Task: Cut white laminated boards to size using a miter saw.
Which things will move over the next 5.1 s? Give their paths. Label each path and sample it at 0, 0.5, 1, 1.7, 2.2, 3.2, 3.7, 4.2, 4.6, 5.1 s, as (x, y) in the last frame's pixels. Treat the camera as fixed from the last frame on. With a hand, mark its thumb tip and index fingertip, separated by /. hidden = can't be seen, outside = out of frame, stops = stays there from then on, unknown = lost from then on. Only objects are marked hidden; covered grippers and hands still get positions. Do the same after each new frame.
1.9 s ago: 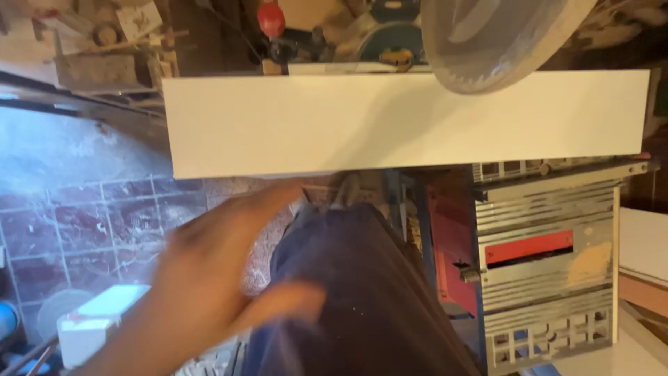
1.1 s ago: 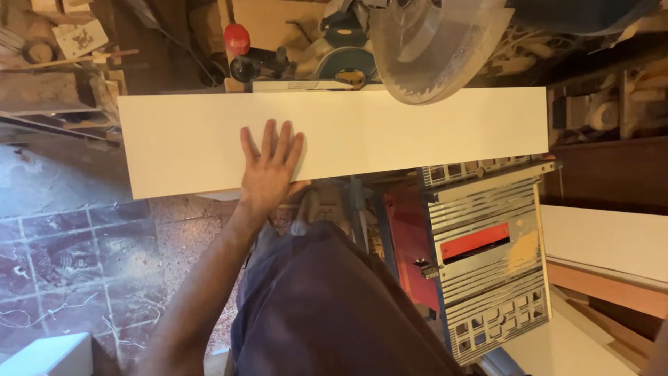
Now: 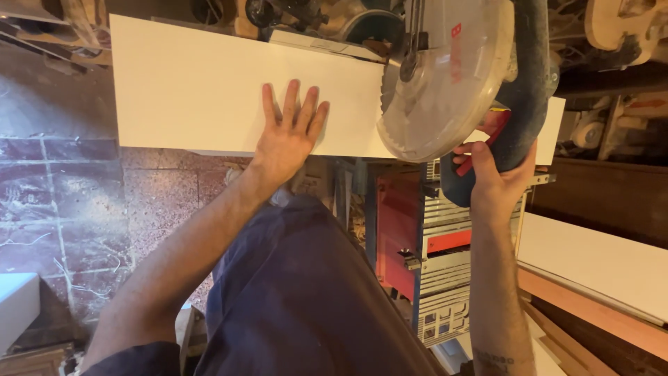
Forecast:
left hand: (309, 123)/(326, 103) (310, 125)/(327, 101) (306, 125)/(328, 102) (304, 135)/(328, 101) (294, 136)/(327, 100) (322, 118)/(338, 100) (323, 114)/(341, 97) (322, 121)/(339, 96) (320, 119)/(340, 94) (340, 162)/(340, 90)
right hand: (477, 141)/(503, 124) (475, 139)/(506, 121) (475, 138)/(505, 118) (473, 138)/(508, 115) (474, 137)/(511, 111) (472, 141)/(506, 113) (473, 134)/(500, 110) (478, 136)/(512, 110) stops

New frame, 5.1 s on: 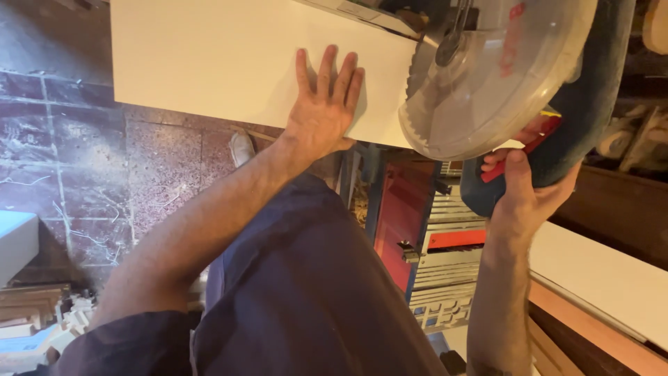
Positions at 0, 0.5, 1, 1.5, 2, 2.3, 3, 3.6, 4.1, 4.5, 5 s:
miter saw head with blue handle and clear blade guard: (526, 75) (553, 69) (539, 75) (520, 81) (518, 81) (518, 83) (517, 84) (522, 85) (516, 87) (515, 85) (514, 93)
left hand: (350, 148)/(361, 68) (338, 110)/(371, 85) (345, 108)/(370, 82) (342, 110)/(370, 79) (345, 117)/(371, 82) (351, 103)/(370, 79) (346, 108)/(370, 80) (344, 115)/(368, 81) (341, 114)/(367, 78) (346, 150)/(369, 77) (361, 148)/(363, 73)
right hand: (514, 147)/(552, 120) (550, 143)/(594, 116) (533, 143)/(584, 116) (507, 148)/(566, 122) (505, 153)/(561, 124) (507, 150)/(559, 119) (508, 149)/(558, 124) (511, 148)/(566, 124) (505, 149)/(541, 127) (508, 149)/(566, 124) (506, 150)/(556, 127)

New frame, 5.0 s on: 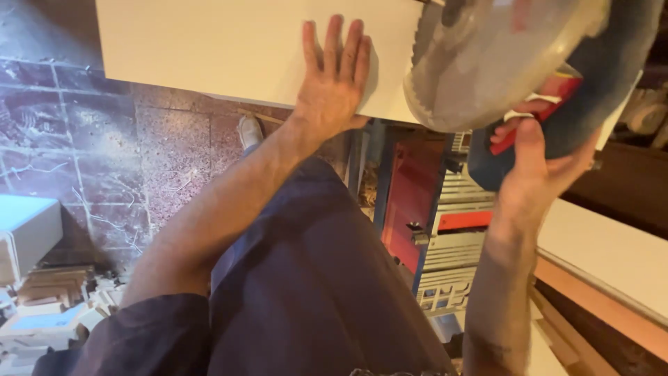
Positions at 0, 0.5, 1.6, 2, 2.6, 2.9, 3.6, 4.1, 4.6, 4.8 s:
long white laminated board: (392, 61) (394, 62) (414, 65) (400, 61) (399, 60) (399, 59) (408, 65) (411, 66) (401, 64) (400, 65)
miter saw head with blue handle and clear blade guard: (536, 48) (543, 46) (631, 42) (583, 28) (544, 31) (545, 29) (614, 23) (653, 4) (576, 26) (555, 25)
left hand: (366, 122)/(366, 37) (360, 122)/(372, 40) (354, 125)/(381, 46) (355, 123)/(378, 42) (352, 89)/(377, 43) (348, 89)/(376, 41) (361, 126)/(378, 39) (351, 90)/(377, 39) (358, 125)/(375, 38) (357, 125)/(375, 37)
right hand: (525, 115)/(585, 87) (531, 119)/(568, 99) outside (582, 103)/(605, 72) (530, 117)/(570, 96) (532, 115)/(565, 92) (619, 96)/(649, 64) outside (567, 110)/(595, 91) (546, 114)/(570, 105)

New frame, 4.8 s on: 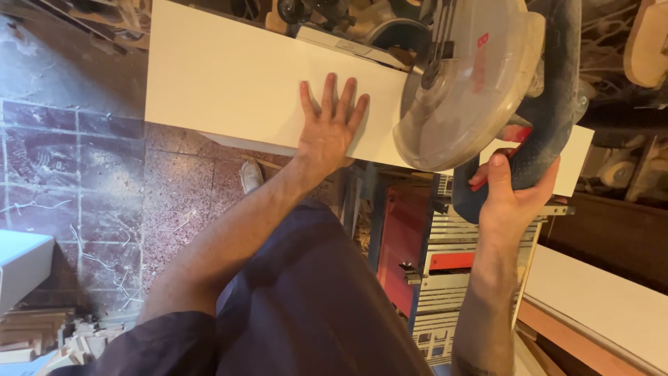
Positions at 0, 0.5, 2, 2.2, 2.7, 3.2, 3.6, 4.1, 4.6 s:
long white laminated board: (388, 117) (387, 115) (397, 116) (399, 117) (404, 119) (402, 119) (397, 120) (399, 127) (402, 128)
miter saw head with blue handle and clear blade guard: (497, 90) (491, 91) (483, 96) (479, 96) (469, 90) (466, 88) (497, 79) (555, 42) outside
left hand: (353, 165)/(367, 96) (352, 166)/(366, 96) (348, 165)/(374, 97) (350, 163)/(376, 96) (351, 166)/(379, 96) (349, 165)/(376, 94) (350, 166)/(373, 96) (354, 167)/(374, 100) (324, 167)/(347, 111)
right hand: (498, 151)/(517, 146) (489, 153)/(514, 145) (474, 162)/(495, 158) (469, 163)/(491, 159) (457, 166)/(484, 156) (451, 166)/(482, 154) (503, 151)/(528, 138) outside outside

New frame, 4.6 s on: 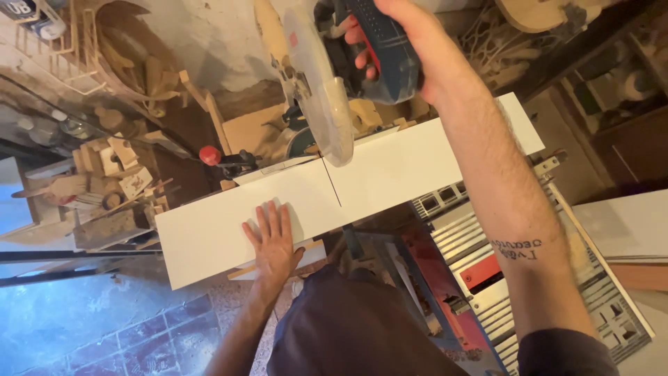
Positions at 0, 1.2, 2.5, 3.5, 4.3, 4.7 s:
long white laminated board: (336, 191) (331, 188) (341, 200) (333, 195) (323, 196) (314, 198)
miter saw head with blue handle and clear blade guard: (349, 63) (358, 49) (358, 49) (358, 49) hidden hidden
left hand: (304, 251)/(284, 206) (263, 237)/(264, 222) (261, 204)/(244, 195) (284, 257)/(274, 214) (269, 235)/(270, 209) (268, 233)/(267, 211)
right hand: (378, 1)/(345, 26) (455, 179)/(437, 161) (412, 134)/(419, 124) (463, 160)/(485, 169) unknown

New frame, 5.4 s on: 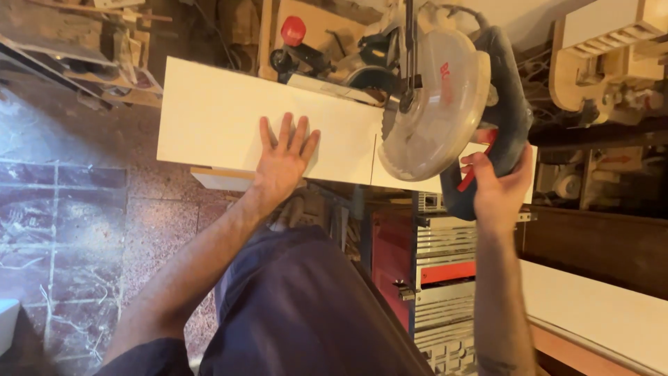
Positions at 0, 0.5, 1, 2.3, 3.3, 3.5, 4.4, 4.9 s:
long white laminated board: (371, 146) (367, 146) (370, 142) (370, 141) (368, 141) (369, 140) (366, 126) (366, 116)
miter saw head with blue handle and clear blade guard: (459, 109) (450, 111) (455, 113) (454, 107) (451, 107) (453, 106) (442, 89) (438, 86)
left hand: (303, 156)/(319, 134) (297, 166)/(315, 132) (300, 156)/(315, 127) (293, 162)/(309, 120) (288, 163)/(307, 120) (288, 163)/(308, 118) (296, 133)/(306, 111) (294, 128)/(307, 106)
right hand: (478, 153)/(504, 139) (460, 162)/(487, 147) (464, 162)/(493, 144) (467, 148)/(491, 133) (461, 149)/(488, 131) (465, 148)/(483, 133) (455, 140)/(471, 133) (458, 145)/(497, 122)

